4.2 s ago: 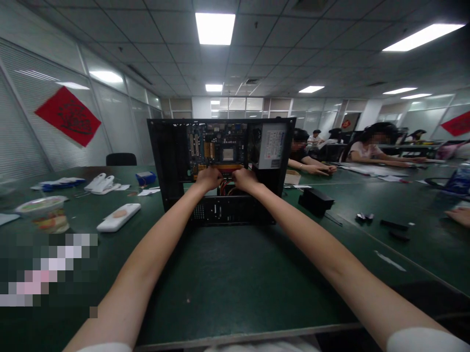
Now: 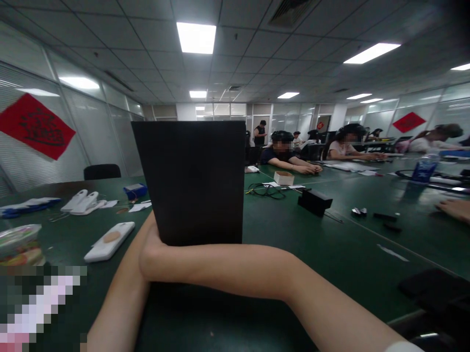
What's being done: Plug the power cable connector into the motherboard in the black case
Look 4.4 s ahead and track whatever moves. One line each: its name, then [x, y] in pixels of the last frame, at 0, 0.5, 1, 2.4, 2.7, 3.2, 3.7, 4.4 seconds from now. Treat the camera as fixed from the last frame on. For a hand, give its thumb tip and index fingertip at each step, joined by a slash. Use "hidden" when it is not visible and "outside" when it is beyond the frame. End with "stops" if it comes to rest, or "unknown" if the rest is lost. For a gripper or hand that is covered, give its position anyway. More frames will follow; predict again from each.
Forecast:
black computer case: hidden hidden [246, 179] [237, 178] [236, 178] [236, 181] stops
multicolored power cable with connector: hidden hidden [235, 202] [235, 202] [229, 204] [228, 204] [228, 204] [226, 198]

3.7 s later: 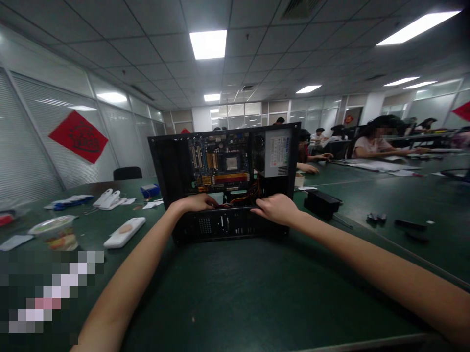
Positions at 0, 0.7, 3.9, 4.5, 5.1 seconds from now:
multicolored power cable with connector: [223, 204] [221, 198] [217, 193] [219, 187] [226, 178]
left hand: [214, 210]/[219, 209] [217, 204]/[217, 203] [215, 197]/[217, 198] [222, 198]/[233, 175] [228, 191]/[237, 168]

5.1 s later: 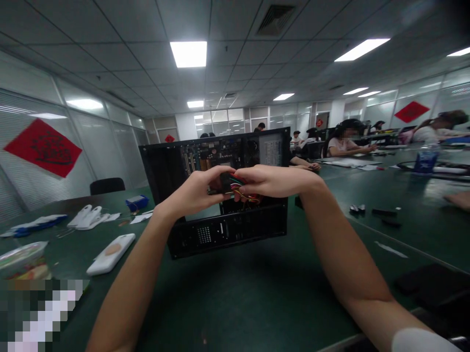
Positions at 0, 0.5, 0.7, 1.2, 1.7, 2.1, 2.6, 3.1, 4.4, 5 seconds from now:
multicolored power cable with connector: [230, 184] [229, 182] [225, 182] [221, 183] [219, 180] [220, 177] [224, 182] [228, 172] [229, 195] [229, 195]
left hand: [229, 197]/[237, 173] [236, 196]/[236, 169] [232, 195]/[233, 173] [226, 193]/[229, 176] [223, 191]/[228, 173] [224, 188]/[230, 167] [230, 197]/[229, 173] [220, 175]/[222, 168] [222, 197]/[224, 196] [223, 196]/[226, 195]
right hand: [238, 193]/[236, 194] [236, 191]/[233, 192] [233, 192]/[228, 193] [222, 191]/[223, 192] [221, 188]/[220, 189] [221, 185]/[222, 187] [227, 192]/[227, 194] [220, 174]/[222, 177] [237, 197]/[235, 196] [236, 198]/[235, 197]

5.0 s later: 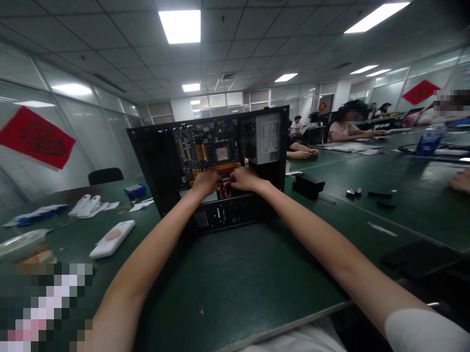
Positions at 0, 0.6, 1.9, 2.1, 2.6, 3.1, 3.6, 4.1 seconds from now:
left hand: [219, 182]/[222, 182] [219, 181]/[219, 181] [220, 183]/[219, 182] [220, 182]/[220, 183] [220, 182]/[221, 185] [218, 181]/[219, 186] [221, 197]/[213, 208] [208, 193]/[203, 207]
right hand: [232, 184]/[231, 183] [232, 184]/[229, 183] [227, 181]/[226, 176] [228, 182]/[226, 176] [232, 180]/[229, 179] [233, 178]/[230, 180] [261, 195]/[268, 194] [273, 200]/[267, 188]

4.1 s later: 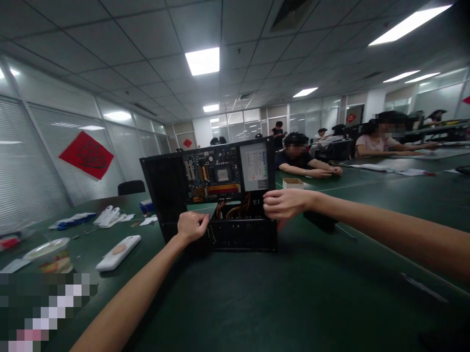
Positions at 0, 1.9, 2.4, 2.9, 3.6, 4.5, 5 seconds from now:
black computer case: [211, 198] [189, 220] [200, 210] [200, 208] [205, 203] [209, 189] [205, 197]
right hand: [274, 230]/[269, 215] [154, 273]/[174, 265] [173, 256]/[180, 249] [174, 258]/[184, 249] [188, 245]/[198, 246] [237, 210]/[246, 207] [240, 216]/[249, 212]

